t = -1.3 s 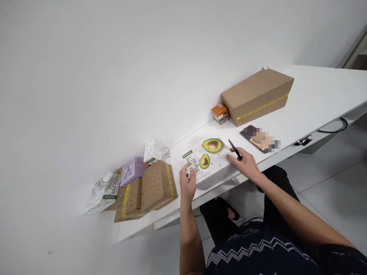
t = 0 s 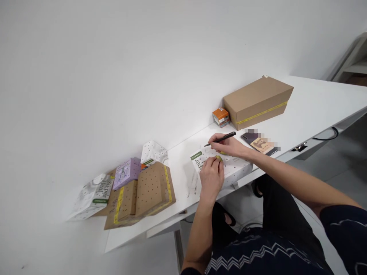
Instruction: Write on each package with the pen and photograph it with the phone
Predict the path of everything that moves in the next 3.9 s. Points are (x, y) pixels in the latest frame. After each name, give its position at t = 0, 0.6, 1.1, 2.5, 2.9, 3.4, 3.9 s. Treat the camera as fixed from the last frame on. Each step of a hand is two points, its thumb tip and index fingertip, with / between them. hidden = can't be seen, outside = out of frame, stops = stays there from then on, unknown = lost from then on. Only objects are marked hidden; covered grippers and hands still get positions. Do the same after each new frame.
black pen: (221, 139) (223, 140) (222, 141) (212, 135) (216, 137) (212, 154) (211, 160)
left hand: (221, 162)/(222, 159) (221, 163)/(222, 160) (211, 162)/(213, 163) (211, 163)/(213, 164) (211, 162)/(213, 164) (213, 163)/(212, 159) (205, 164)/(208, 158)
right hand: (211, 145)/(211, 146) (211, 143)/(209, 143) (210, 141)/(208, 143) (199, 142)/(201, 146) (204, 140)/(204, 144) (201, 151)/(203, 154) (199, 157)/(201, 158)

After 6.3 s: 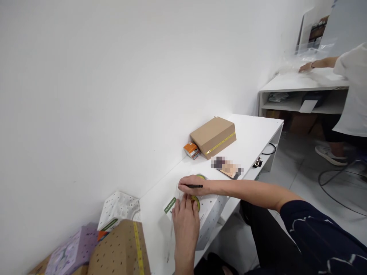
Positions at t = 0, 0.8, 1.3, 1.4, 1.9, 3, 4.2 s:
white avocado-print box: (198, 206) (195, 198) (199, 199) stops
black pen: (192, 186) (194, 173) (190, 173) (191, 173) (189, 178) (189, 177) hidden
left hand: (192, 203)/(190, 194) (197, 203)/(194, 196) (197, 203)/(195, 197) (198, 203)/(197, 197) (199, 202)/(199, 197) stops
right hand: (179, 189)/(181, 192) (183, 174)/(186, 181) (178, 178)/(180, 183) (178, 177)/(181, 183) (176, 181)/(181, 187) (177, 179)/(183, 185) (225, 175)/(227, 163)

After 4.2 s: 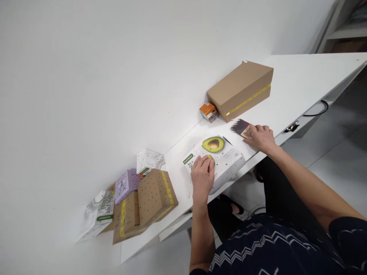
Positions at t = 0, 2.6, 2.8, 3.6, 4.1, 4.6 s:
white avocado-print box: (214, 162) (219, 159) (198, 162) (184, 163) (192, 127) (191, 126)
smartphone with illustrated case: (248, 131) (204, 174) (217, 158) (253, 130) (254, 133) (254, 133)
left hand: (213, 162)/(214, 158) (202, 170)/(217, 165) (209, 163)/(214, 160) (191, 173)/(182, 161) (197, 134)/(190, 126) (190, 142)/(182, 135)
right hand: (244, 139)/(249, 126) (206, 160)/(188, 167) (224, 144)/(204, 149) (244, 135)/(248, 128) (230, 151)/(231, 150) (230, 151)/(230, 148)

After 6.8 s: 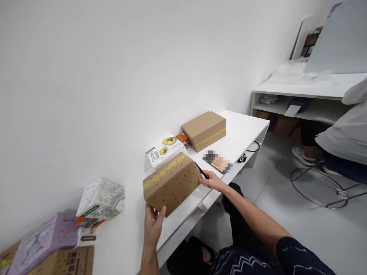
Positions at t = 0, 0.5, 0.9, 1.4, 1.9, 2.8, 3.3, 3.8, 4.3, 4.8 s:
black pen: (202, 171) (210, 176) (209, 174) (211, 174) (210, 173) (210, 170) (210, 174) (217, 171) (215, 171) (201, 163)
flat dotted cardboard box with yellow tape: (171, 184) (179, 186) (179, 195) (180, 193) (176, 188) stops
left hand: (165, 206)/(152, 193) (173, 214)/(167, 204) (158, 218)/(164, 218) (163, 213)/(150, 211) (165, 216)/(157, 205) (145, 214)/(154, 206) (168, 216)/(160, 208) (159, 227)/(155, 219) (170, 204)/(174, 197) (169, 201)/(172, 196)
right hand: (198, 180)/(194, 175) (204, 183)/(202, 180) (202, 178)/(202, 179) (205, 179)/(204, 181) (204, 181)/(202, 177) (204, 173)/(202, 174) (204, 183)/(201, 177) (214, 176)/(211, 174) (214, 171)/(209, 169) (195, 159)/(196, 164)

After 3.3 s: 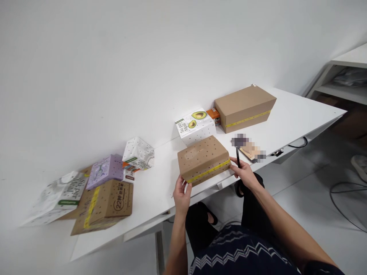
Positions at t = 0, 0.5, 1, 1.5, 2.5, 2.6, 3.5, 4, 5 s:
black pen: (238, 157) (248, 157) (249, 156) (238, 144) (206, 146) (205, 146) (210, 146) (203, 149) (203, 149)
left hand: (189, 182)/(183, 173) (181, 188)/(179, 181) (194, 174)/(199, 169) (193, 170)/(196, 166) (197, 163)/(198, 160) stops
right hand: (230, 164)/(227, 157) (244, 160)/(238, 158) (250, 156)/(243, 153) (234, 137)/(232, 143) (195, 150)/(197, 154) (194, 148)/(199, 154) (196, 144)/(199, 152) (194, 150)/(199, 154) (193, 149)/(200, 154)

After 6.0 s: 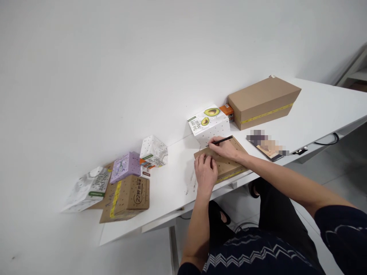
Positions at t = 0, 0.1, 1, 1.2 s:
black pen: (220, 141) (219, 141) (248, 129) (253, 144)
right hand: (212, 145)/(211, 147) (211, 145)/(211, 148) (236, 124)/(232, 121) (248, 138)/(243, 133)

